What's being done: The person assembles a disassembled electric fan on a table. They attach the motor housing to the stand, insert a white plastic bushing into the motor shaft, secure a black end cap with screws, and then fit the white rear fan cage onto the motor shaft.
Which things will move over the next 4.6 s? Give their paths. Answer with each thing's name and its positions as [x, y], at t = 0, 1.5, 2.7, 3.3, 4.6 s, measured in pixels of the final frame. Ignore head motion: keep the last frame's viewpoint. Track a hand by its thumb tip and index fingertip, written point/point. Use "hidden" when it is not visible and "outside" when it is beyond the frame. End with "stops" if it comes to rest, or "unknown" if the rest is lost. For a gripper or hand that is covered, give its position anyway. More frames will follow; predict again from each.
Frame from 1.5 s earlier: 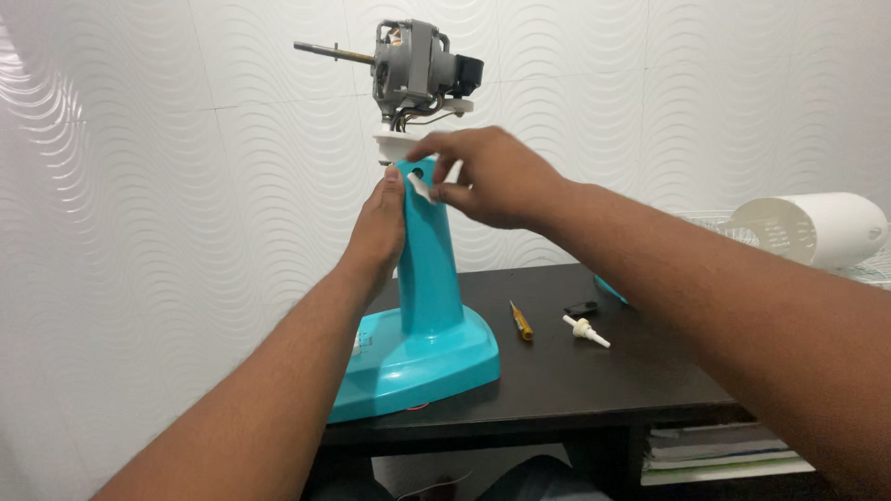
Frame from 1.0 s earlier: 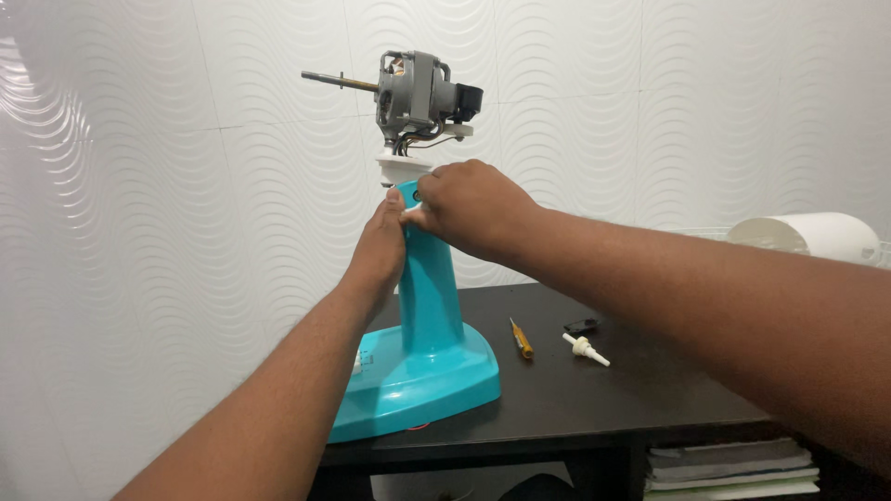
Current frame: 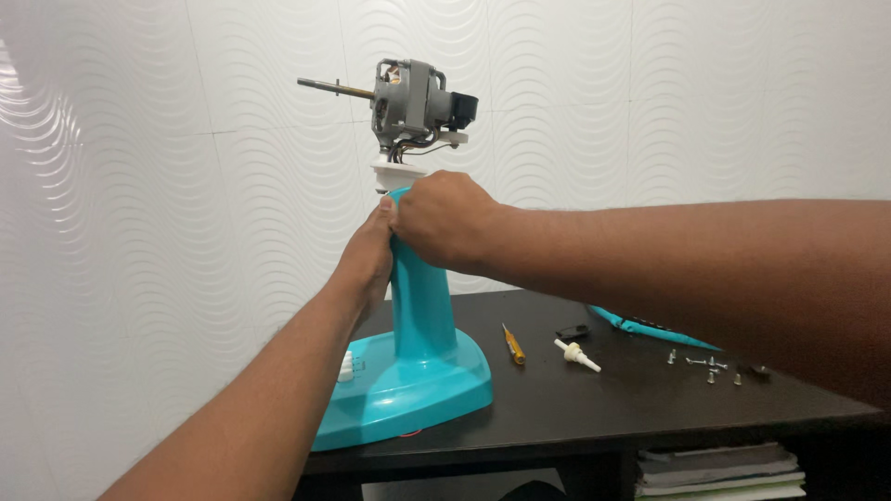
teal fan stand with motor: [420, 285] [423, 286] [425, 279] [426, 299] [324, 292]
left hand: [384, 200]/[415, 203] [384, 209]/[394, 208] [390, 210]/[408, 211] [451, 196]/[354, 168] [382, 303]/[413, 283]
right hand: [412, 229]/[431, 233] [415, 202]/[434, 231] [463, 325]/[474, 333] [461, 364]/[475, 363] [449, 351]/[538, 238]

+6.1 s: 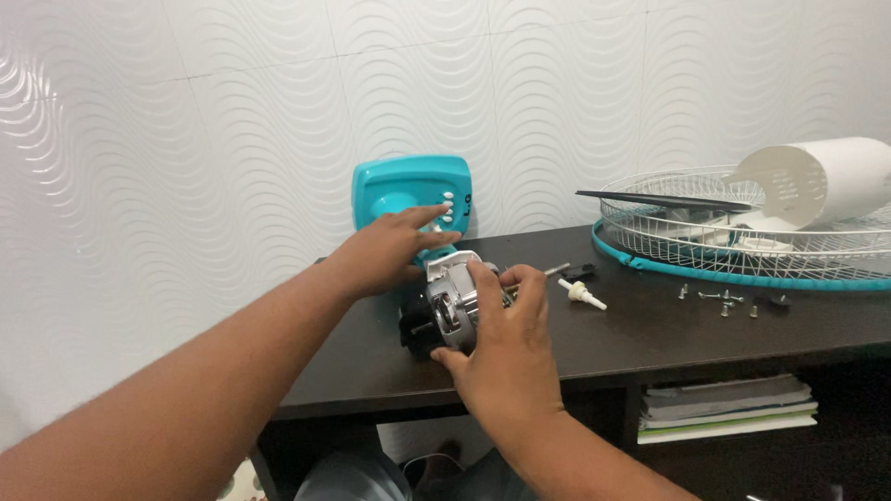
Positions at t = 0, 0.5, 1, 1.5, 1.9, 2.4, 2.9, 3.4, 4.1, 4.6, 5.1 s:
black plastic gearbox cover: [578, 271] [578, 271] [578, 271] [573, 276] [575, 274] [574, 274] [557, 279] [550, 261] [554, 262] [552, 254] [548, 284]
left hand: [413, 275]/[456, 238] [420, 286]/[452, 251] [381, 290]/[400, 264] [391, 283]/[396, 274] [391, 285]/[396, 277] [389, 293]/[399, 284] [389, 276]/[397, 274] [384, 274]/[391, 285] [394, 271]/[400, 272] [396, 266]/[401, 264] [461, 310]/[454, 270]
right hand: [438, 359]/[474, 258] [440, 366]/[495, 260] [603, 212]/[599, 236] [578, 277]/[566, 262] [584, 276]/[577, 266] [583, 277]/[584, 260] [570, 282]/[566, 268] [562, 263]/[555, 251] [567, 271]/[561, 253] [561, 268]/[559, 252] [563, 291]/[561, 275]

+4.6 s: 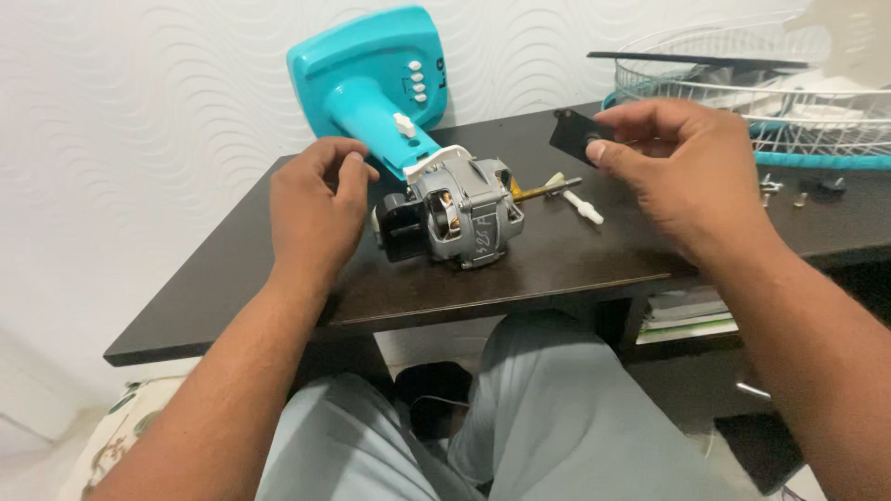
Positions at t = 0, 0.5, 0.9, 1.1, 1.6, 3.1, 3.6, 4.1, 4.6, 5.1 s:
black plastic gearbox cover: [579, 136] [569, 184] [552, 222] [520, 249] [390, 230] hidden hidden [257, 282] stops
white plastic gear shaft: [572, 198] hidden hidden hidden [576, 205] [469, 239] [433, 234] [432, 229] [430, 230] [424, 257]
left hand: [354, 155]/[364, 153] [435, 223]/[426, 162] [415, 246]/[415, 168] [405, 252]/[398, 179] [354, 230]/[352, 216] [438, 213]/[473, 233] [399, 214]/[448, 241] [382, 211]/[441, 243] [392, 203]/[437, 252] [393, 213]/[438, 266]
right hand: [591, 157]/[591, 134] [590, 194]/[590, 168] [570, 228]/[564, 201] [551, 247]/[547, 219] [582, 201]/[584, 192] [455, 257]/[464, 224] [456, 269]/[461, 181] [429, 246]/[469, 168] [431, 252]/[441, 209] [431, 297]/[404, 231]

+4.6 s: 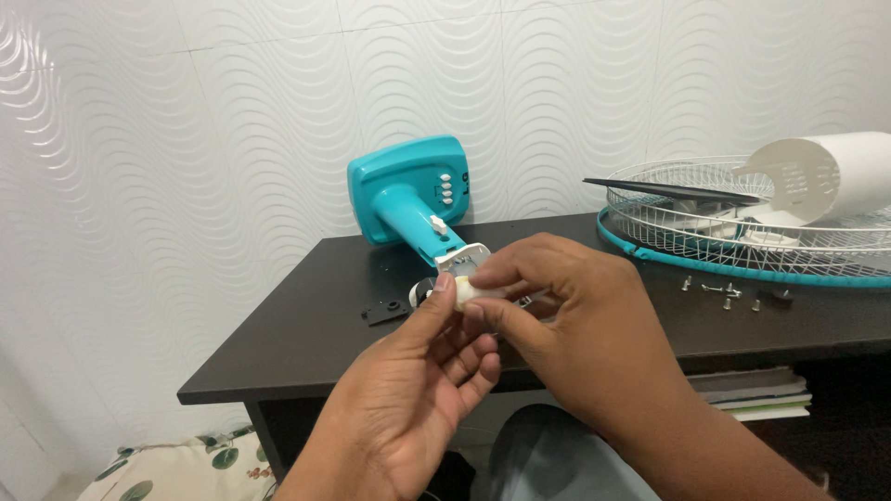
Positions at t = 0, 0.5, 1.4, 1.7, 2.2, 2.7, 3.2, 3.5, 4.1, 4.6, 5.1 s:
white plastic gear shaft: [468, 291] [464, 308] [480, 289] [491, 281] [489, 291] [474, 301] [464, 319] [456, 332] [454, 313] [445, 306] [439, 309]
left hand: [441, 274]/[467, 308] [441, 281]/[467, 318] [410, 295]/[393, 270] [444, 285]/[448, 272] [470, 287]/[487, 272] [463, 279]/[478, 280] [451, 302]/[470, 300] [435, 300]/[446, 300] [426, 316]/[416, 277] [430, 291]/[427, 266] [427, 294]/[429, 271]
right hand: [471, 303]/[474, 278] [475, 328]/[449, 292] [483, 337]/[487, 279] [493, 326]/[509, 283] [493, 330]/[497, 286] [475, 346]/[477, 279] [485, 364]/[459, 292] [468, 384]/[460, 317] [454, 348]/[457, 299] [450, 341]/[451, 297] [437, 340]/[442, 311]

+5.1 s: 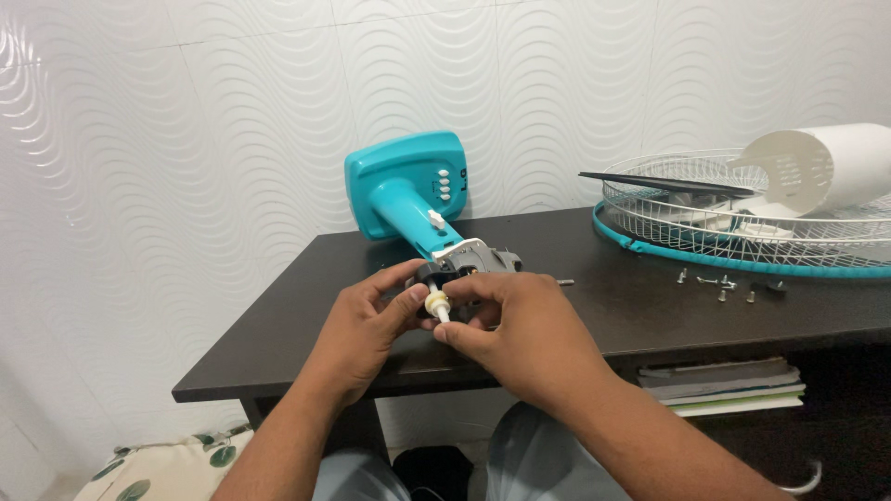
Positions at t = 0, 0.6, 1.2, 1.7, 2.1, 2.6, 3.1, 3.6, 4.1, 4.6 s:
teal fan stand with motor: [423, 227] [422, 226] [420, 226] [420, 227] [422, 224] [418, 223] [421, 227] [422, 222] [450, 214] [460, 212]
black plastic gearbox cover: hidden hidden hidden hidden hidden hidden hidden hidden [386, 304] [381, 284]
white plastic gear shaft: [437, 303] [437, 310] [435, 316] [434, 314] [435, 315] [432, 315] [434, 298] [433, 289] [440, 280] [440, 280]
left hand: [425, 288]/[426, 266] [425, 294]/[430, 274] [422, 295]/[428, 275] [411, 281]/[427, 276] [413, 287]/[429, 276] [416, 288]/[431, 276] [418, 291]/[432, 278] [408, 281]/[392, 241] [392, 303]/[367, 277] [391, 295]/[378, 263]
right hand: [435, 334]/[440, 305] [435, 341]/[438, 311] [441, 349]/[435, 310] [441, 346]/[438, 301] [440, 356]/[438, 302] [436, 350]/[435, 301] [443, 323]/[456, 312] [434, 315]/[437, 262] [428, 292]/[440, 254] [447, 312]/[441, 242]

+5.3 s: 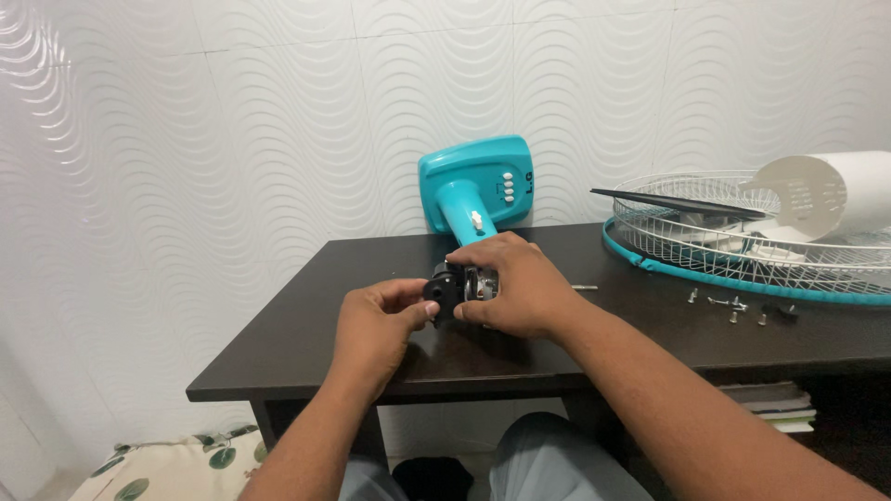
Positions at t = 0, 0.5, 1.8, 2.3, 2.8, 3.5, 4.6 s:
teal fan stand with motor: [469, 224] [469, 225] [463, 229] [460, 228] [460, 227] [460, 228] [450, 231]
left hand: [435, 307]/[435, 290] [436, 297]/[433, 292] [455, 304]/[452, 264] [447, 304]/[444, 263] [452, 305]/[448, 263] stops
right hand: [463, 315]/[452, 259] [460, 311]/[452, 259] [468, 287]/[456, 265] [659, 283]/[673, 280] [684, 302]/[697, 301] [644, 293]/[656, 289] [478, 291]/[478, 276]

